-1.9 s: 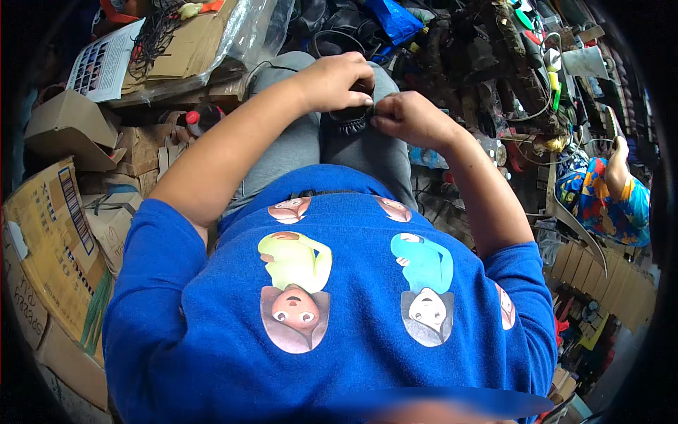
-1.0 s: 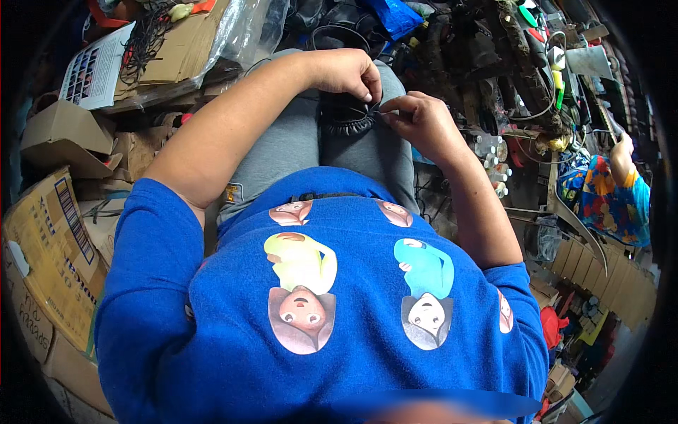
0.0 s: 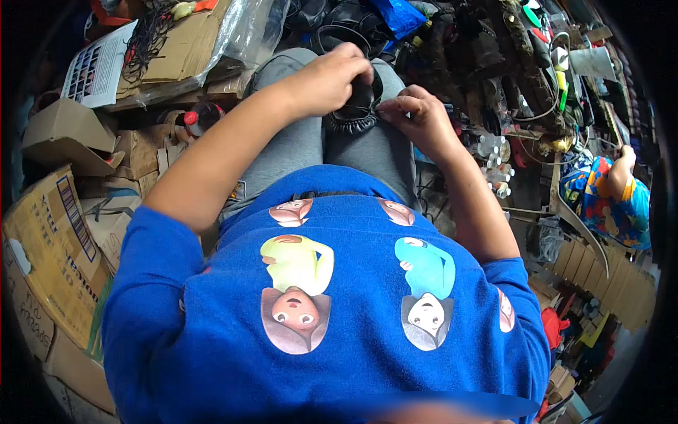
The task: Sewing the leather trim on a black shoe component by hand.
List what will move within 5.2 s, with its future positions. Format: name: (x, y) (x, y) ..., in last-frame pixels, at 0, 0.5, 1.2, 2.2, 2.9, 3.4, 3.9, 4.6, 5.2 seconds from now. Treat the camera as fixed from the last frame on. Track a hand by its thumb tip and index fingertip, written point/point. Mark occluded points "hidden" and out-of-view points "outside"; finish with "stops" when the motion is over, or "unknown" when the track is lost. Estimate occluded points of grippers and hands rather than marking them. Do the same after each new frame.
black leather shoe piece: (356, 100) (354, 90) (357, 89) (357, 89) (357, 86) (358, 77) (350, 87) (350, 87) (353, 112)
black sewing thread: (373, 104) (367, 111) (368, 113) (366, 114) (376, 109) (389, 120) (366, 109) (363, 107) (375, 110)
left hand: (351, 84)/(374, 77) (335, 108)/(342, 103) (345, 107)/(355, 104) (345, 113)/(350, 104) (341, 107)/(341, 105) (354, 107)/(358, 106) (292, 109)/(303, 105) (171, 111)/(167, 103) (365, 103)/(368, 86)
right hand: (384, 119)/(381, 107) (403, 123)/(382, 107) (396, 117)/(381, 109) (385, 120)/(377, 106) (391, 120)/(391, 112) (424, 91)/(424, 85) (421, 117)/(417, 114) (480, 155)/(480, 149) (392, 110)/(385, 103)

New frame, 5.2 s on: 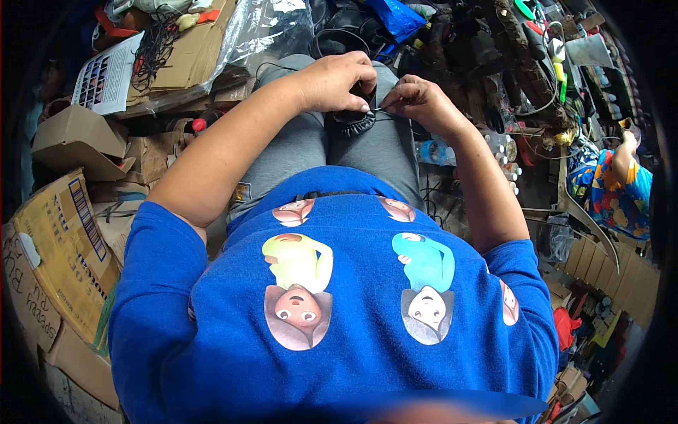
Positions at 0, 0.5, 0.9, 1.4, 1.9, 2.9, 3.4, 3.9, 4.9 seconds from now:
black leather shoe piece: (354, 114) (349, 111) (345, 113) (356, 91) (345, 94) (345, 83) (359, 85) (353, 102) (349, 99)
black sewing thread: (375, 111) (372, 114) (370, 115) (372, 115) (356, 106) (320, 112) (312, 120) (363, 107) (372, 109)
left hand: (365, 105)/(367, 89) (354, 110)/(369, 109) (346, 111)/(367, 111) (345, 110)/(351, 84) (255, 36)/(271, 45) (332, 57)/(305, 47) (354, 71)/(347, 58) (366, 102)/(369, 92) (363, 101)/(376, 101)
right hand: (392, 111)/(385, 104) (387, 125)/(378, 113) (389, 123)/(375, 118) (390, 117)/(386, 114) (428, 128)/(432, 130) (365, 112)/(375, 98) (374, 113)/(388, 117) (375, 108)/(391, 106) (393, 120)/(384, 109)

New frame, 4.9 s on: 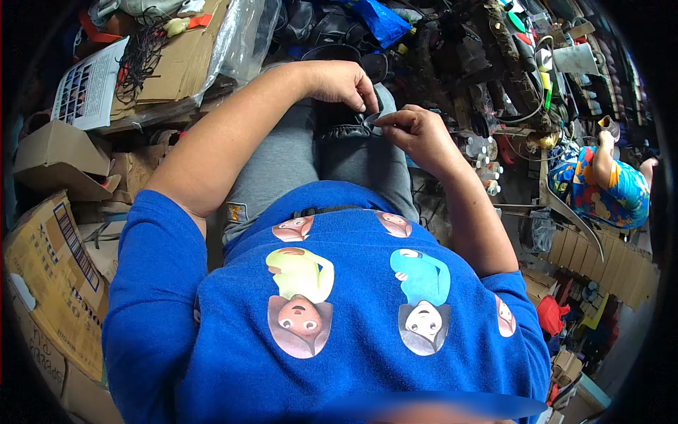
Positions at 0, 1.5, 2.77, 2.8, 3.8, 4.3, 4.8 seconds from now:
black leather shoe piece: (347, 112) (356, 105) (358, 97) stops
metal sewing needle: (373, 123) (373, 125) (369, 125) (369, 126) (371, 125) (367, 130) (388, 129)
left hand: (359, 114)/(371, 113) (333, 95)/(363, 88) (336, 120)/(347, 118) (338, 120)/(349, 118) (343, 118)/(348, 111) (352, 130)/(352, 124) (341, 121)/(344, 118)
right hand: (389, 132)/(380, 122) (386, 136)/(377, 123) (388, 139)/(373, 126) (387, 139)/(373, 125) (379, 137)/(371, 122) (373, 133)/(369, 126) (389, 140)/(393, 137)

